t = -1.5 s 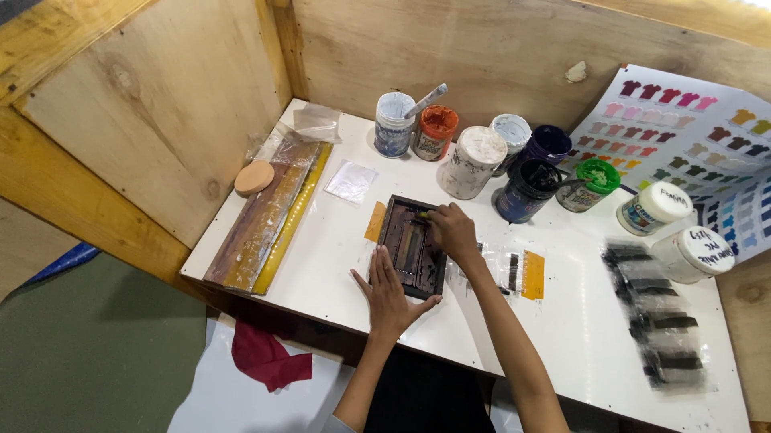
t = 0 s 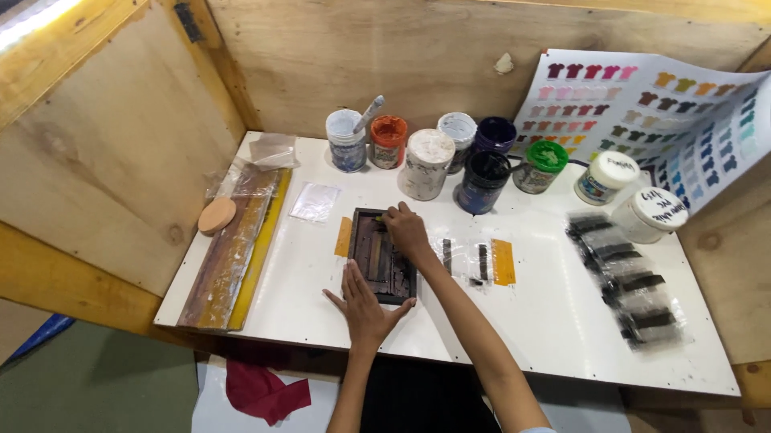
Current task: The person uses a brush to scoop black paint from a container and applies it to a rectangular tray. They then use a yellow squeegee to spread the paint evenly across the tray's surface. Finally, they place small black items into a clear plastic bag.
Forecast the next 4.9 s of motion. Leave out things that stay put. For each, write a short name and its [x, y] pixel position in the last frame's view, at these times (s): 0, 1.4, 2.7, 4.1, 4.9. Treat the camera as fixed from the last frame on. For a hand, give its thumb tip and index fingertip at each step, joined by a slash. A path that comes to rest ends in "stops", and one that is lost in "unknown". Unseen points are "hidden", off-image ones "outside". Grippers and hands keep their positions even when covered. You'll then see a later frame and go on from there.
small yellow squeegee: [385, 219] [380, 237] [380, 266] [379, 265] [385, 260]
right hand: [389, 221]/[386, 221] [391, 242]/[387, 237] [392, 269]/[384, 268] [391, 266]/[385, 263] [392, 261]/[391, 257]

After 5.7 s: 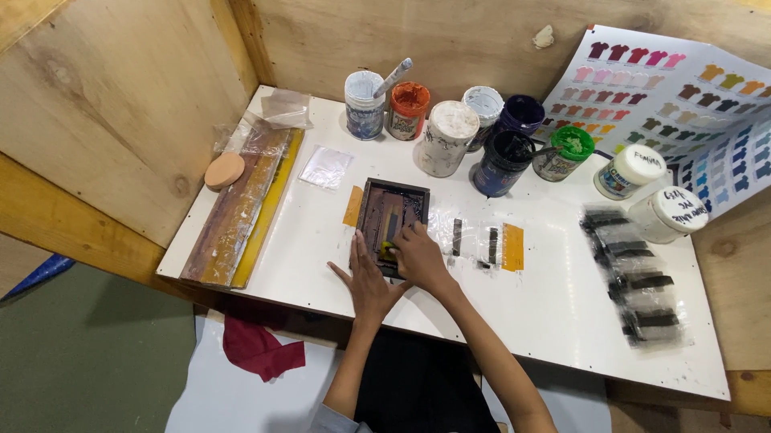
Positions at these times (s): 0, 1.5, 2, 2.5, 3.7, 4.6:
small yellow squeegee: [387, 249] [383, 255] [384, 253] [384, 251] [385, 243] [388, 228]
left hand: [413, 279]/[361, 234] [393, 279]/[363, 234] [388, 277]/[362, 232] [388, 277]/[363, 232] [410, 277]/[362, 234] [412, 278]/[362, 233]
right hand: [395, 250]/[395, 248] [392, 259]/[392, 250] [395, 253]/[394, 250] [397, 252]/[395, 249] [398, 239]/[397, 240] [399, 223]/[397, 225]

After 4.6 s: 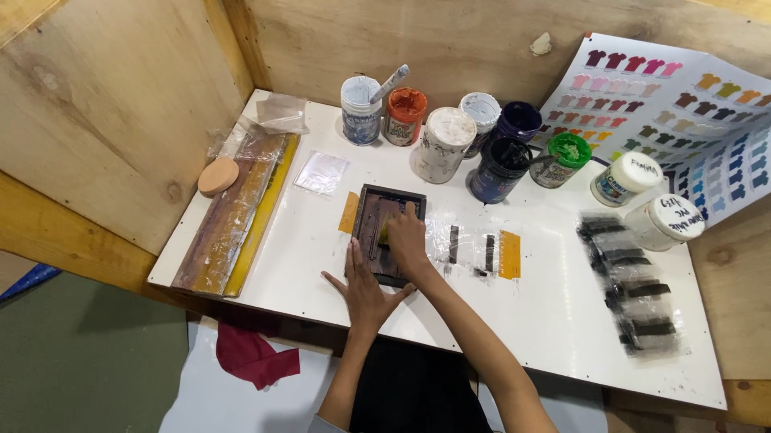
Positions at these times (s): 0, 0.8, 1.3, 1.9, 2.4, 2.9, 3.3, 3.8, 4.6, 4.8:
small yellow squeegee: [384, 235] [388, 220] [390, 215] [392, 206] [402, 196] [403, 197] [389, 209] [389, 215] [382, 238] [380, 244]
right hand: [396, 230]/[394, 232] [397, 218]/[396, 216] [400, 212]/[399, 211] [401, 201]/[402, 201] [406, 197]/[404, 189] [405, 201]/[410, 197] [396, 218]/[397, 215] [394, 222]/[396, 221] [388, 245]/[387, 242] [389, 250]/[387, 249]

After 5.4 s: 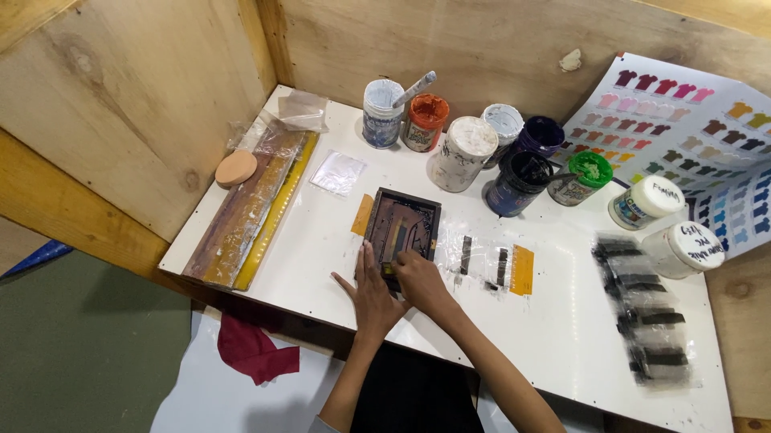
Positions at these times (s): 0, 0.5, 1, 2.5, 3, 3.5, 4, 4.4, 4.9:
small yellow squeegee: [389, 271] [404, 240] [394, 262] [397, 235] [402, 219] [406, 206] [406, 203] [407, 202] [331, 185]
right hand: [400, 273]/[395, 271] [412, 247]/[412, 236] [400, 268]/[398, 260] [403, 239]/[409, 233] [405, 226]/[413, 219] [410, 215]/[418, 208] [409, 210]/[418, 203] [410, 207]/[414, 190] [517, 236]/[519, 234]

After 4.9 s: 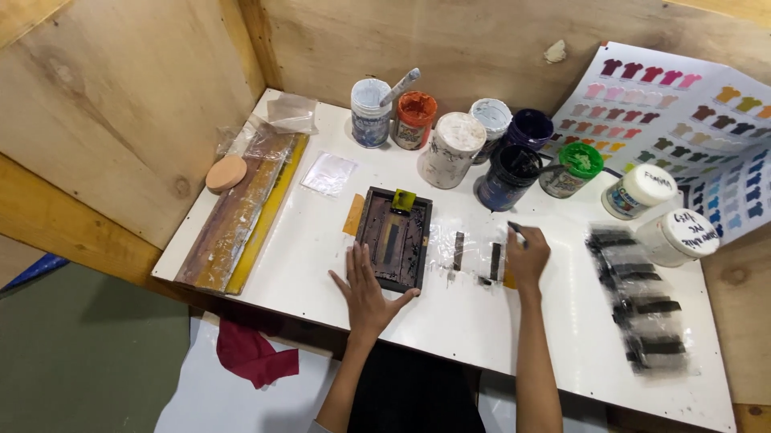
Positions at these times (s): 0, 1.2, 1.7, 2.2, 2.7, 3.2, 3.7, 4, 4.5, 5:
black rectangular screen-printing tray: [393, 239] [388, 241] [351, 225] [320, 224] stops
clear plastic strip with black bars: [443, 249] [448, 266] [452, 269] [451, 272] [449, 270] [456, 263] [460, 256] [457, 254] [495, 254] [636, 259]
left hand: [418, 290]/[365, 245] [363, 284]/[363, 274] [333, 274]/[328, 266] [305, 276]/[299, 266] [452, 333]/[449, 308] [484, 290]/[501, 291] [439, 265]/[486, 264] [408, 255]/[446, 247] [387, 241]/[414, 225] [438, 234]/[474, 221]
right hand: [511, 229]/[512, 227] [509, 251]/[515, 236] [510, 250]/[517, 237] [517, 248]/[528, 225] [519, 252]/[545, 223] [517, 245]/[540, 220] [516, 247]/[548, 219] [517, 247]/[550, 219] [539, 258]/[577, 231] [615, 299]/[658, 281]

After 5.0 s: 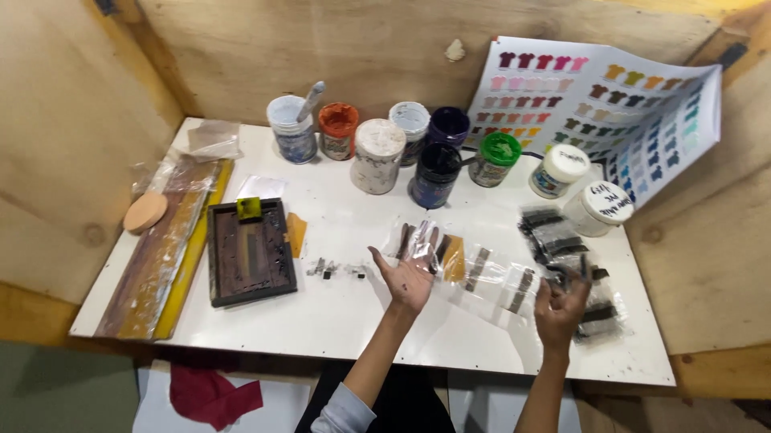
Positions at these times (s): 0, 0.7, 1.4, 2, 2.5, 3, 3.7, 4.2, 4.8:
clear plastic strip with black bars: [460, 267] [586, 278] [582, 266] [582, 271] [579, 276] [580, 277] [580, 278] [577, 275] [585, 282]
left hand: [367, 244]/[405, 225] [512, 206]/[528, 210] [540, 183]/[524, 182] [549, 212]/[524, 199] [553, 281]/[538, 272] [575, 319]/[559, 312] [572, 322]/[562, 318] [552, 286]/[547, 290] [536, 220]/[526, 216]
right hand: [543, 282]/[577, 260] [657, 320]/[716, 322] [638, 318]/[686, 318] [634, 333]/[684, 340] [630, 332]/[641, 342] [630, 340]/[661, 354] [640, 332]/[646, 345] [626, 326]/[659, 345] [636, 330]/[675, 349]

